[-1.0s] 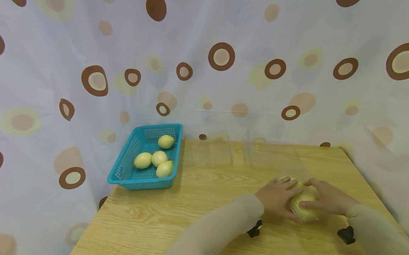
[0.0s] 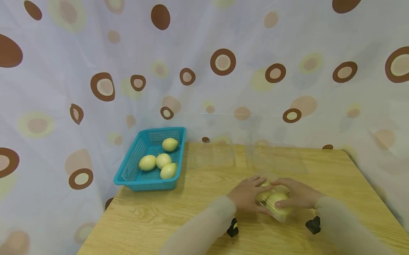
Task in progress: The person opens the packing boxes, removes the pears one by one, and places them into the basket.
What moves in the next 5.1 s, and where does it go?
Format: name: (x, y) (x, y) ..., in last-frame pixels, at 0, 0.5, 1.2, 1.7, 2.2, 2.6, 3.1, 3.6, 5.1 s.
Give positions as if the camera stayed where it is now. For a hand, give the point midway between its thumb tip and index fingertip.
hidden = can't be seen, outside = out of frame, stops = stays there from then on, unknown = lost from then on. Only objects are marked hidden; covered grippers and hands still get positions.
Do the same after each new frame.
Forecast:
clear plastic clamshell box: (273, 200) (258, 195) (245, 190) (241, 187) (240, 186) (240, 184) stops
yellow pear: (279, 204) (263, 199) (251, 193) (247, 190) (247, 188) (247, 187) stops
yellow pear: (265, 193) (250, 191) (237, 188) (232, 186) (231, 185) (231, 184) (230, 183) (229, 184) (226, 183)
left hand: (275, 197) (259, 193) (247, 188) (244, 186) (244, 185) (244, 184) (244, 183) (237, 182) (250, 194)
right hand: (275, 190) (260, 187) (252, 185) (249, 182) (248, 179) unknown

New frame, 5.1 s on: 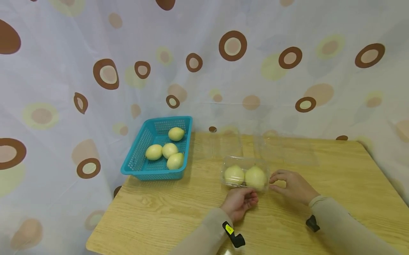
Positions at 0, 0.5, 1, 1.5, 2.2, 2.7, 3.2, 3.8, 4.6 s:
right hand: (271, 184) (271, 188) (269, 189) (271, 187) (271, 187) (271, 186) (271, 186) (270, 178) (272, 173)

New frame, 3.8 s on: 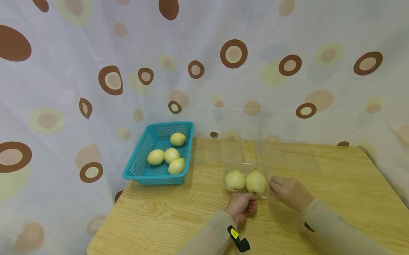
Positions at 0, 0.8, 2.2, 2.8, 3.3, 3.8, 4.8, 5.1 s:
clear plastic clamshell box: (246, 180) (248, 178) (249, 177) (248, 174) stops
left hand: (259, 195) (261, 195) (261, 194) (261, 194) (261, 194) (261, 195) (263, 176) (266, 177)
right hand: (271, 183) (273, 178) (275, 167) (275, 155) (278, 154) (277, 165) (274, 179) (272, 180)

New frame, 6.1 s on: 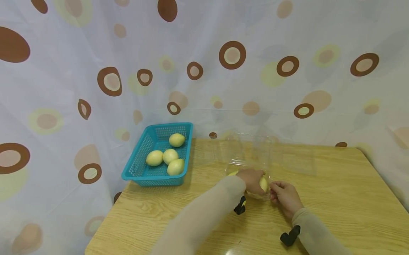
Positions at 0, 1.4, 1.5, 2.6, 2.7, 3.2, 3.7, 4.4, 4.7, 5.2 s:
yellow pear: (258, 183) (258, 175) (257, 174) (243, 164) (240, 164) (213, 154) (183, 152) (159, 156) (154, 158) (153, 164)
left hand: (267, 181) (267, 172) (267, 171) (251, 160) (247, 159) (221, 151) (192, 147) (168, 149) (163, 152) (160, 159)

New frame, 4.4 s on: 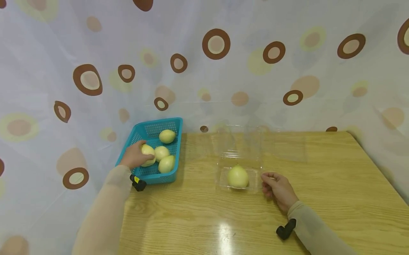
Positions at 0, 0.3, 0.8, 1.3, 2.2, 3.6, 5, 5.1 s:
yellow pear: (147, 155) (142, 158) (142, 164) (145, 167) (146, 169) (140, 172) stops
left hand: (157, 147) (152, 150) (150, 158) (153, 159) (150, 158) (224, 151) (246, 174) (246, 175)

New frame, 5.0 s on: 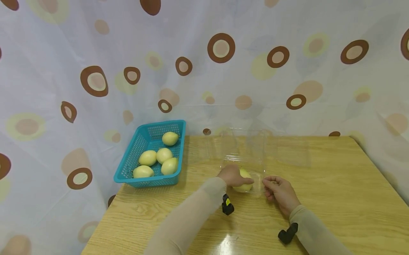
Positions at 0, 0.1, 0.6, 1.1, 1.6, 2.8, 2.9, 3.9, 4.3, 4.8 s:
yellow pear: (242, 181) (243, 181) (243, 180) (243, 180) (243, 177) (235, 163) (233, 162) (213, 153) (199, 149) (177, 152)
left hand: (249, 177) (249, 177) (249, 176) (249, 176) (249, 171) (243, 163) (241, 162) (222, 153) (208, 149) (184, 147)

